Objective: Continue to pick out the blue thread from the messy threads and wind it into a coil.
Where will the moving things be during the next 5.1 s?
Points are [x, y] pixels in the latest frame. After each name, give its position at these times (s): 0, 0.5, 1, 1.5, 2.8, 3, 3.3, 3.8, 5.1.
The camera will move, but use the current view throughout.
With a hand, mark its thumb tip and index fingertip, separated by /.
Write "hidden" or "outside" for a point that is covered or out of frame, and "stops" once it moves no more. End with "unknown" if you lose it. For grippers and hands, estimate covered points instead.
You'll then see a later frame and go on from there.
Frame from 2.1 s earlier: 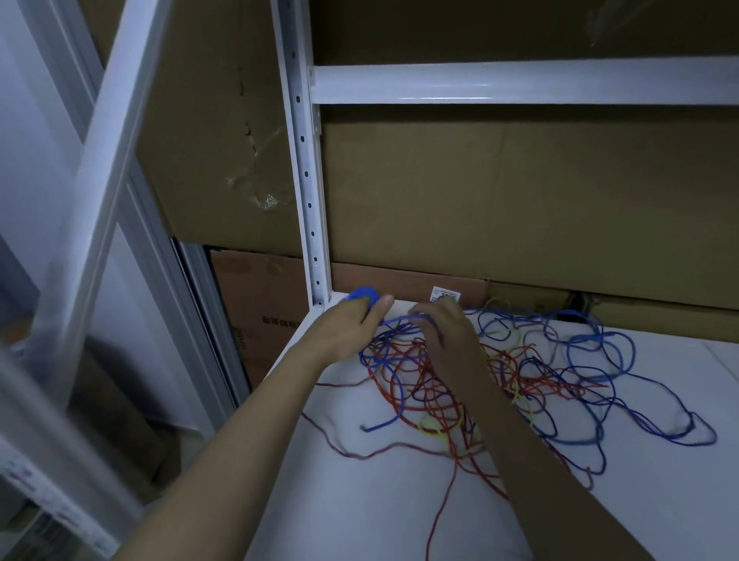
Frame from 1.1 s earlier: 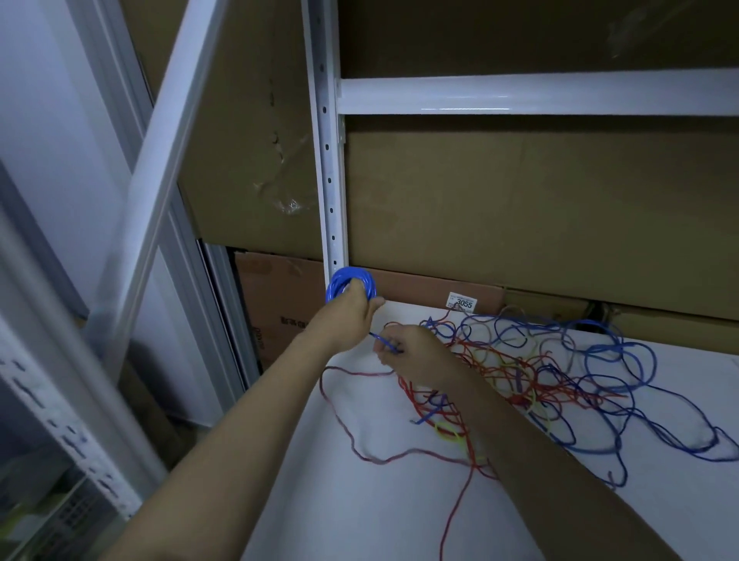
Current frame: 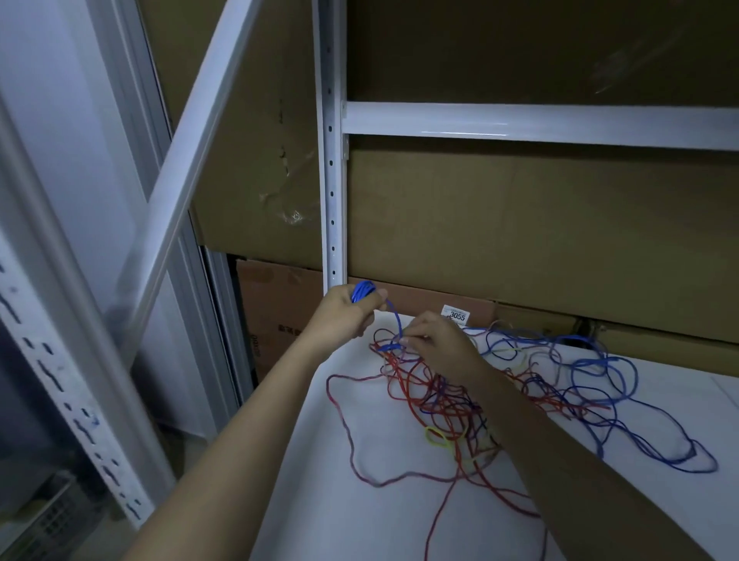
blue thread with coiled end: [363, 291] [389, 302] [391, 297] [393, 304] [383, 319] [387, 319] [391, 307] [414, 301] [425, 277]
tangle of red, blue and yellow threads: [456, 400] [458, 389] [460, 386] [449, 388] [456, 406] [457, 405] [460, 402] [472, 399] [492, 417]
left hand: [384, 290]/[381, 310] [413, 325]/[387, 323] [420, 324]/[393, 314] [418, 322]/[389, 321] [397, 336]/[383, 336] [399, 335]/[384, 336] [415, 318]/[390, 322] [429, 325]/[410, 323] [443, 236]/[422, 282]
right hand: [403, 337]/[404, 345] [423, 288]/[417, 300] [449, 249]/[438, 262] [419, 305]/[406, 309] [410, 330]/[418, 334] [408, 335]/[417, 337] [444, 334]/[428, 324] [446, 319]/[454, 319] [444, 210]/[441, 230]

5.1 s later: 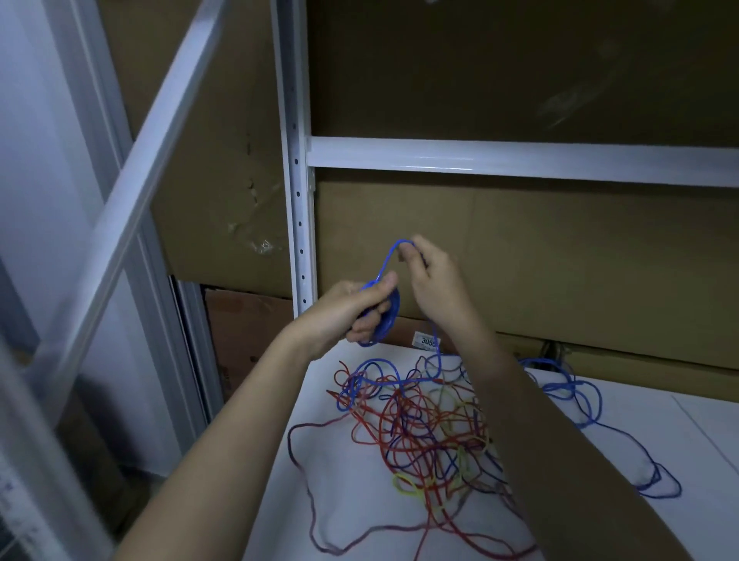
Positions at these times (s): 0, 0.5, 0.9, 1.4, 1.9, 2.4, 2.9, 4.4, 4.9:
blue thread with coiled end: [382, 310] [342, 266] [341, 337] [306, 368] [327, 428] [328, 352] [327, 345] [313, 346] [335, 345]
tangle of red, blue and yellow threads: [434, 434] [434, 434] [434, 434] [434, 434] [434, 434] [428, 454] [424, 448] [402, 442] [408, 442]
left hand: [396, 270]/[377, 316] [365, 273]/[357, 296] [384, 351]/[331, 360] [287, 322]/[330, 369] [345, 450]/[309, 459] [346, 340]/[344, 378] [352, 338]/[336, 371] [345, 363]/[329, 364] [362, 373]/[351, 364]
right hand: [401, 243]/[400, 262] [363, 364]/[365, 380] [414, 338]/[413, 316] [322, 450]/[316, 475] [360, 444]/[355, 442] [378, 370]/[371, 368] [392, 365]/[379, 363] [359, 365]/[361, 375] [373, 375]/[374, 361]

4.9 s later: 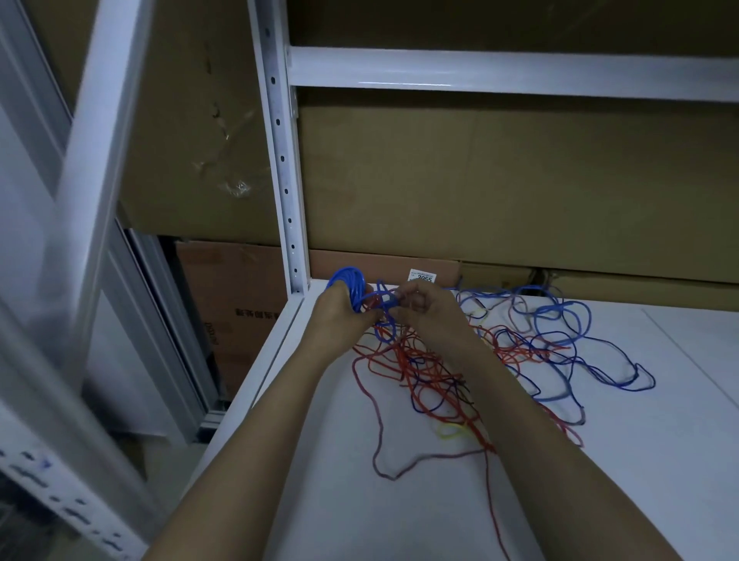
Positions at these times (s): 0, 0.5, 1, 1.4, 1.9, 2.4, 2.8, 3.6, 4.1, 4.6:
blue thread with coiled end: [350, 286] [353, 276] [355, 275] [352, 268] [359, 250] [358, 230] [370, 254] [375, 259] [375, 257] [383, 271]
tangle of red, blue and yellow threads: [436, 370] [456, 368] [462, 370] [464, 358] [460, 348] [467, 350] [470, 348] [468, 340] [476, 339] [452, 346]
left hand: [380, 311]/[368, 303] [388, 295]/[361, 300] [383, 296]/[367, 298] [395, 298]/[365, 289] [390, 278]/[374, 274] [390, 246]/[362, 259] [395, 265]/[370, 278] [384, 215]/[365, 269] [383, 216]/[368, 272] [385, 235]/[380, 282]
right hand: [391, 312]/[393, 298] [397, 294]/[404, 275] [402, 288]/[415, 298] [395, 280]/[403, 288] [407, 263]/[409, 273] [399, 271]/[398, 258] [404, 252]/[394, 246] [403, 248]/[397, 247] [393, 261]/[393, 264] [409, 254]/[409, 264]

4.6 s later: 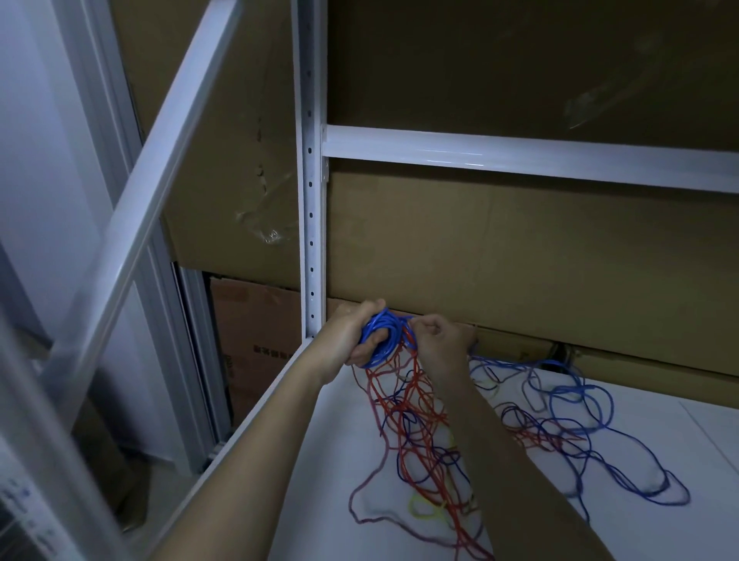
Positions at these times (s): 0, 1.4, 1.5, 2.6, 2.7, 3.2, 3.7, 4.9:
blue thread with coiled end: [382, 334] [347, 303] [350, 303] [349, 320] [349, 326] [339, 324] [326, 326] [357, 349]
tangle of red, blue and yellow threads: [421, 430] [419, 431] [418, 431] [446, 433] [447, 435] [449, 430] [445, 440] [433, 448]
left hand: [385, 300]/[371, 347] [383, 313]/[360, 323] [388, 324]/[359, 324] [378, 338]/[352, 341] [381, 345]/[359, 348] [364, 315]/[344, 340] [349, 317]/[330, 347] [386, 371]/[361, 374]
right hand: [414, 318]/[412, 328] [399, 326]/[408, 304] [398, 327]/[403, 302] [419, 331]/[419, 335] [419, 336]/[421, 342] [473, 331]/[470, 335] [498, 364]/[497, 371] [390, 376]/[389, 376]

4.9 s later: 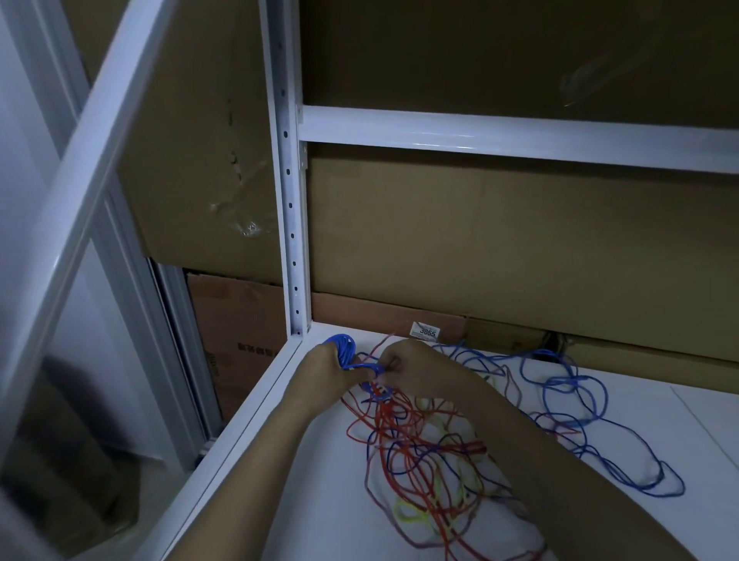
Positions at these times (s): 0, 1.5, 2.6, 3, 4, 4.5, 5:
blue thread with coiled end: [343, 349] [370, 332] [332, 331] [355, 312] [345, 267] [333, 245] [353, 226]
tangle of red, blue and yellow threads: [425, 451] [436, 438] [435, 437] [431, 442] [422, 415] [431, 431] [431, 431]
left hand: [374, 372]/[348, 375] [387, 350]/[366, 356] [355, 337]/[334, 357] [378, 317]/[351, 334] [366, 271]/[346, 288] [357, 249]/[366, 250] [381, 228]/[384, 239]
right hand: [379, 376]/[377, 376] [421, 338]/[417, 342] [471, 351]/[479, 324] [382, 359]/[383, 343] [389, 308]/[393, 307] [442, 299]/[436, 314] [397, 297]/[384, 277]

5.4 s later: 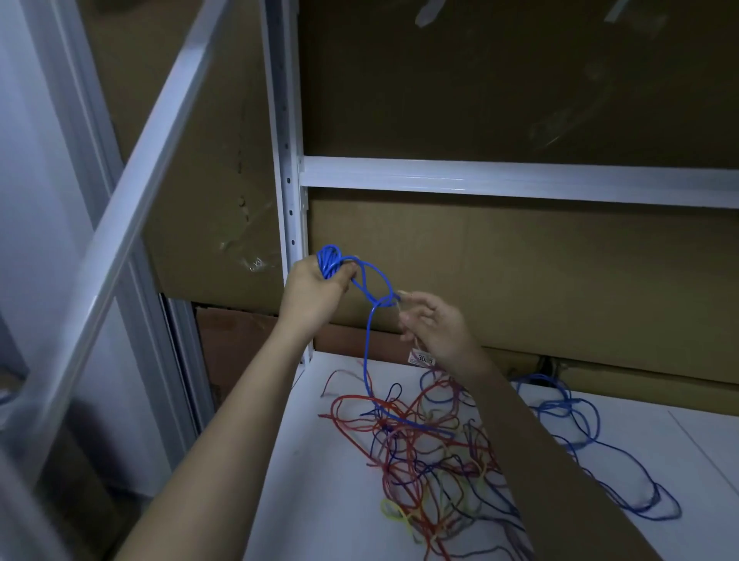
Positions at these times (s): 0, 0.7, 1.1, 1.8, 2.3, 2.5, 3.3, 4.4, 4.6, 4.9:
blue thread with coiled end: [329, 261] [340, 268] [302, 279] [339, 289] [345, 282] [346, 284] [344, 315] [392, 292] [388, 285] [408, 353]
left hand: [352, 264]/[342, 283] [364, 267]/[356, 289] [317, 271]/[317, 290] [364, 292]/[350, 311] [343, 240]/[368, 265] [375, 276]/[367, 317] [377, 318]/[352, 351] [400, 239]/[404, 287] [387, 233]/[412, 283] [406, 304]/[435, 346]
right hand: [400, 313]/[396, 304] [388, 309]/[386, 322] [484, 307]/[474, 312] [386, 311]/[372, 311] [374, 353]/[385, 369] [385, 365]/[393, 373] [397, 378]/[389, 385] [473, 243]/[469, 265] [436, 338]/[423, 331] [437, 421]/[443, 419]

